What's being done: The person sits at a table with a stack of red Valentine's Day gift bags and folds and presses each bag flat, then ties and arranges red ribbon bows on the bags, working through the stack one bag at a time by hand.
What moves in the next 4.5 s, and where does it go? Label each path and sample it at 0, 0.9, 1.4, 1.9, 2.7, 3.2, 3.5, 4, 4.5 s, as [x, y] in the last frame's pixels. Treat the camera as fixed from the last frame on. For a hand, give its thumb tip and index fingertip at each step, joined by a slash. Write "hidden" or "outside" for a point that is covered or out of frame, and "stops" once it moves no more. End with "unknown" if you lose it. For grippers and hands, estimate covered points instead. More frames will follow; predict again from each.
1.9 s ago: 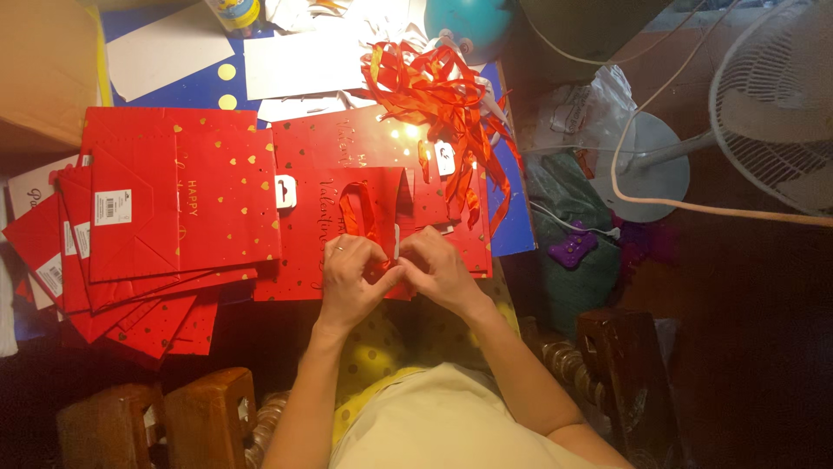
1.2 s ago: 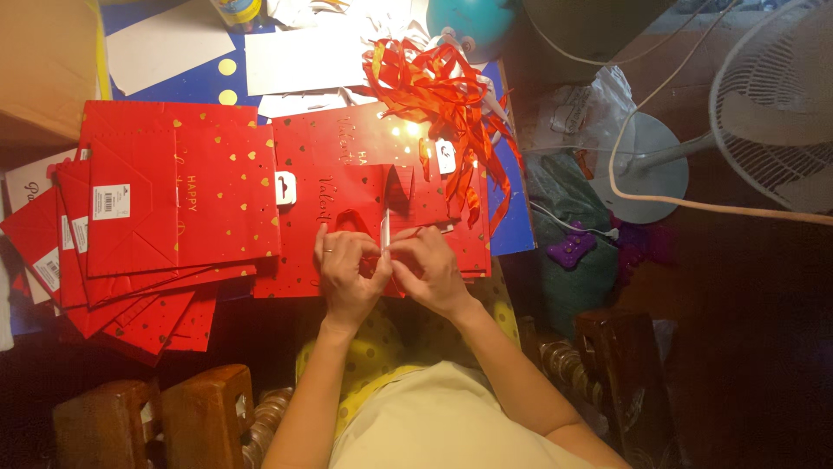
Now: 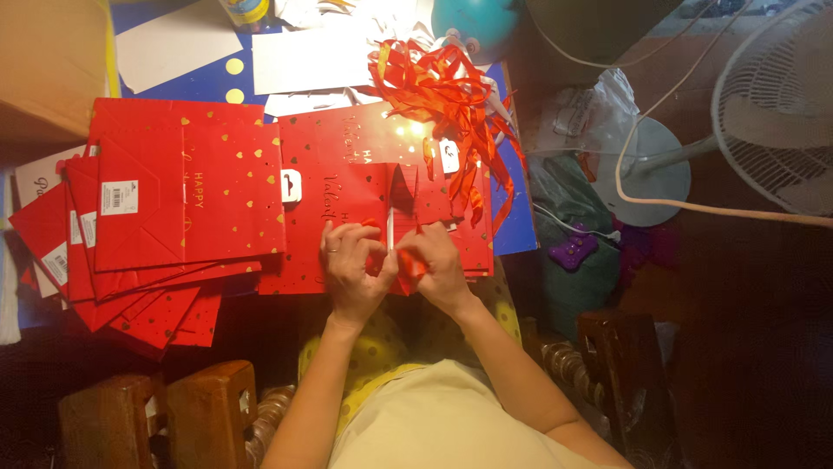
red satin ribbon handle: [411, 264] [412, 261] [419, 259] [425, 257] stops
left hand: [391, 251]/[379, 253] [395, 250]/[383, 250] [399, 256]/[393, 248] [398, 254]/[392, 246] [396, 255]/[392, 248] [399, 254]/[394, 248] [403, 253]/[396, 250] [400, 254]/[400, 244] [396, 253]/[396, 242]
right hand: [402, 258]/[401, 249] [408, 261]/[404, 245] [414, 258]/[415, 240] [414, 255]/[413, 239] [406, 260]/[411, 240] [411, 257]/[412, 238] [409, 257]/[412, 239] [415, 254]/[416, 236] [425, 254]/[414, 230]

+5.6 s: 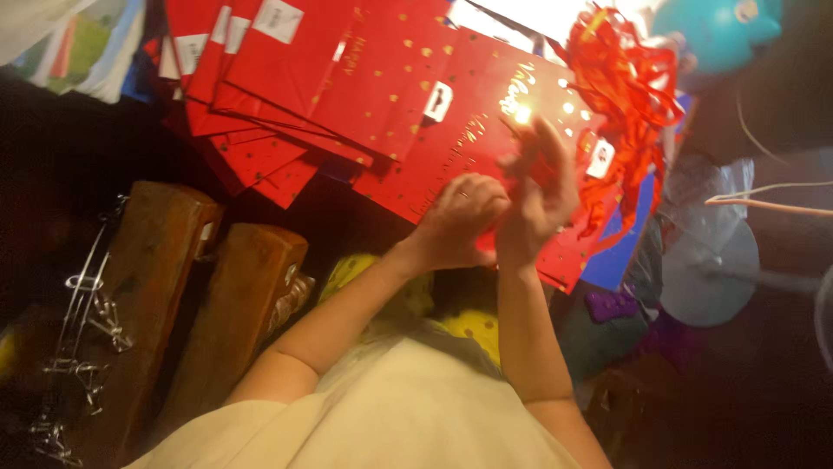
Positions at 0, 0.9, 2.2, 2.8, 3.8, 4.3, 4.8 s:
red Valentine's gift bag with gold hearts: [445, 159] [456, 164] [310, 47] [335, 73] [449, 152] [440, 150] [441, 151]
red satin ribbon handle: hidden hidden hidden hidden [522, 186] [496, 180] [499, 179]
left hand: [504, 253]/[505, 196] [490, 228]/[503, 220] [388, 110]/[369, 71] [369, 115]/[374, 108] [523, 168]/[531, 152] [505, 176]/[503, 171] [491, 175]/[489, 174]
right hand: [524, 162]/[542, 123] [564, 175]/[598, 146] [558, 184]/[558, 167] [504, 171]/[519, 147] [537, 186]/[542, 167] [515, 184]/[518, 160] [529, 181]/[524, 189]

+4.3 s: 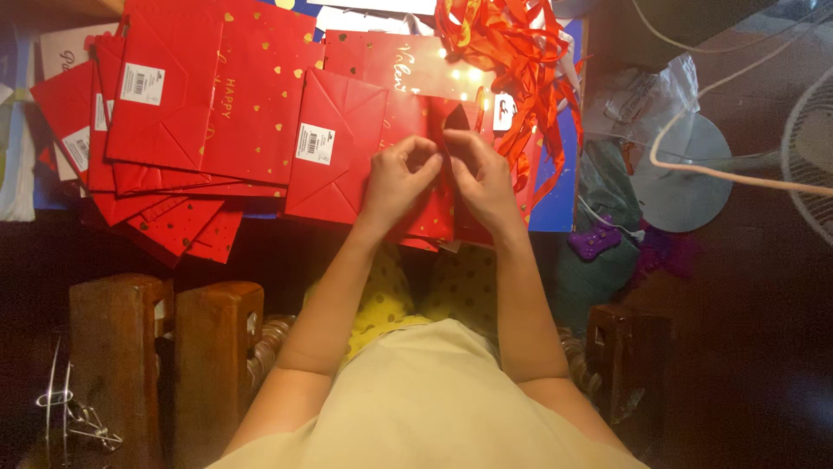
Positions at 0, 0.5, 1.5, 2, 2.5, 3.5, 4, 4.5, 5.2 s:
red satin ribbon handle: [432, 163] [433, 161] [416, 155] [413, 155] [416, 154] [406, 168] [415, 162] [422, 161] [406, 155]
left hand: [439, 157]/[437, 152] [421, 162]/[421, 161] [404, 175]/[401, 179] [434, 148]/[428, 127] [427, 142]/[410, 110] [416, 143]/[414, 144] [430, 156]/[423, 139] [435, 148]/[433, 139] [412, 154]/[412, 138]
right hand: [453, 160]/[447, 136] [463, 153]/[462, 162] [446, 155]/[443, 144] [445, 158]/[443, 138] [445, 154]/[445, 133] [442, 149]/[440, 131] [440, 150]/[434, 140] [444, 146]/[441, 136] [434, 146]/[436, 128]

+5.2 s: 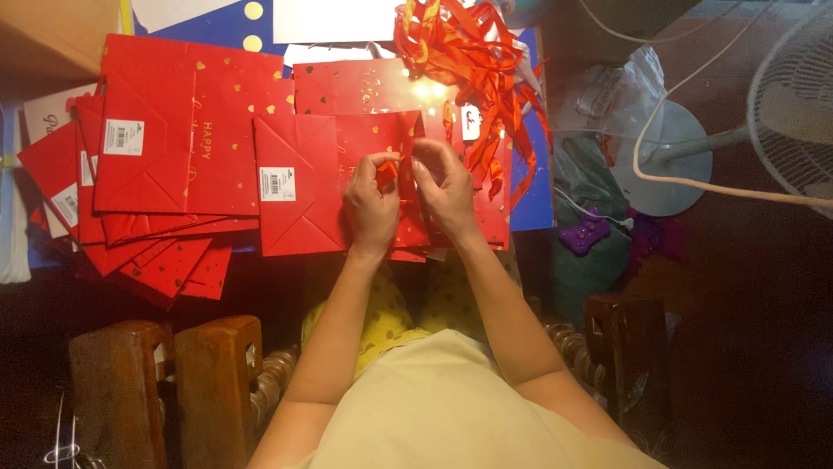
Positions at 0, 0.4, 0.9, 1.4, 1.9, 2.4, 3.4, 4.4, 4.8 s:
red satin ribbon handle: [388, 173] [390, 172] [392, 170] [398, 169] [387, 181] [358, 170] [367, 170] [428, 184] [430, 181]
left hand: [393, 172]/[391, 157] [400, 169]/[395, 145] [395, 171]/[399, 146] [394, 178]/[405, 145] [378, 146]/[372, 137] [419, 212]/[408, 200] [416, 196]/[399, 201] [408, 194]/[399, 197] [407, 194]/[399, 197]
right hand: [413, 161]/[413, 145] [409, 156]/[405, 152] [413, 154]/[406, 151] [411, 146]/[409, 147] [415, 138]/[408, 138] [428, 153]/[421, 141] [421, 195]/[420, 192] [443, 173]/[443, 168] [428, 188]/[432, 184]

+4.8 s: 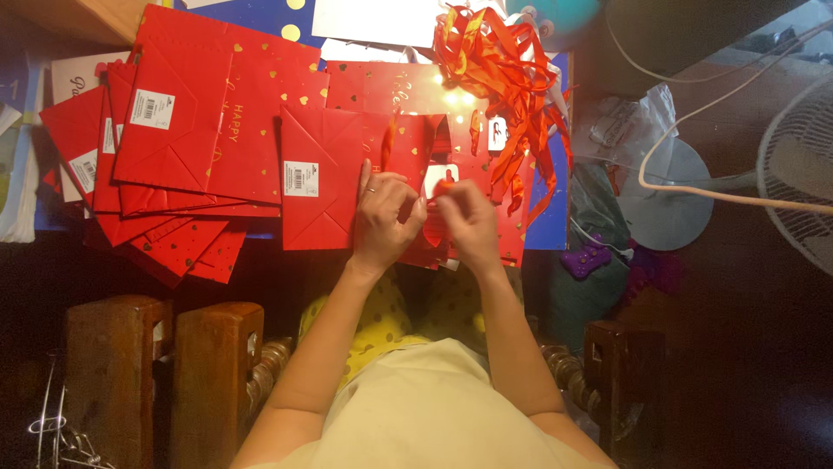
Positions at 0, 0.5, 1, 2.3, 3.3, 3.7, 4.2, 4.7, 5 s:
red Valentine's gift bag with gold hearts: [354, 179] [355, 180] [354, 180] [359, 179] [359, 180] [361, 181] [360, 181] [250, 183] [228, 139]
red satin ribbon handle: [444, 189] [469, 179] [486, 190] [497, 189] [498, 188] [506, 158] hidden hidden hidden
left hand: [422, 199]/[412, 201] [421, 200]/[411, 201] [422, 200]/[412, 201] [428, 208]/[424, 204] [422, 193]/[411, 179] [419, 195]/[410, 181] [419, 199]/[413, 154] [329, 169]/[333, 145] [320, 193]/[320, 178]
right hand: [442, 196]/[446, 193] [432, 204]/[435, 199] [433, 210]/[433, 202] [439, 201]/[439, 195] [447, 194]/[445, 189] [466, 93]/[465, 90] [472, 145]/[476, 121] [356, 189]/[363, 140] [331, 148]/[327, 106]

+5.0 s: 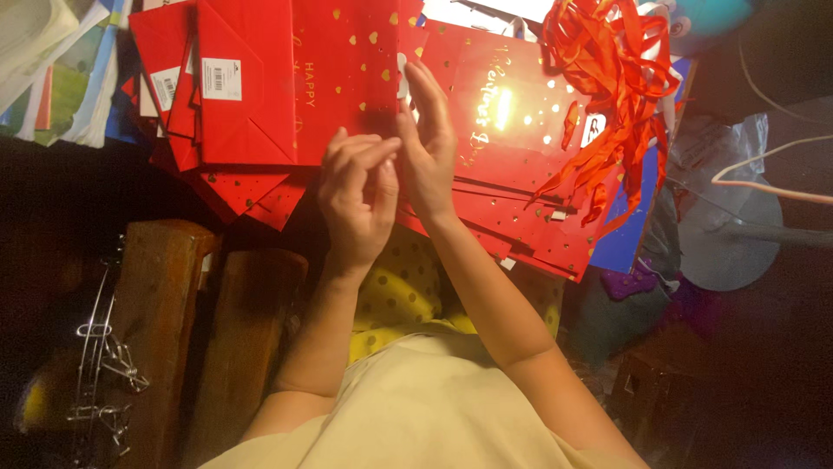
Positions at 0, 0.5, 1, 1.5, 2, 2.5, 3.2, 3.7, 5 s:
red Valentine's gift bag with gold hearts: [497, 111] [497, 111] [516, 111] [483, 163] [496, 163] [499, 159] [476, 164] [468, 163] [476, 168]
red satin ribbon handle: [570, 124] [570, 124] [564, 117] [517, 164] [515, 163] [525, 165] [503, 170] [488, 188] [498, 174]
left hand: [389, 158]/[393, 142] [510, 162]/[521, 144] [560, 117]/[537, 108] [498, 173]/[488, 161] [508, 156]/[500, 153] [507, 170]/[502, 168] [486, 148]/[484, 141] [482, 142]/[479, 146] [506, 167]/[500, 161]
right hand: [406, 111]/[412, 65] [534, 153]/[549, 130] [567, 155]/[581, 132] [553, 154]/[553, 138] [537, 175]/[549, 146] [511, 174]/[517, 156] [520, 170]/[518, 168] stops

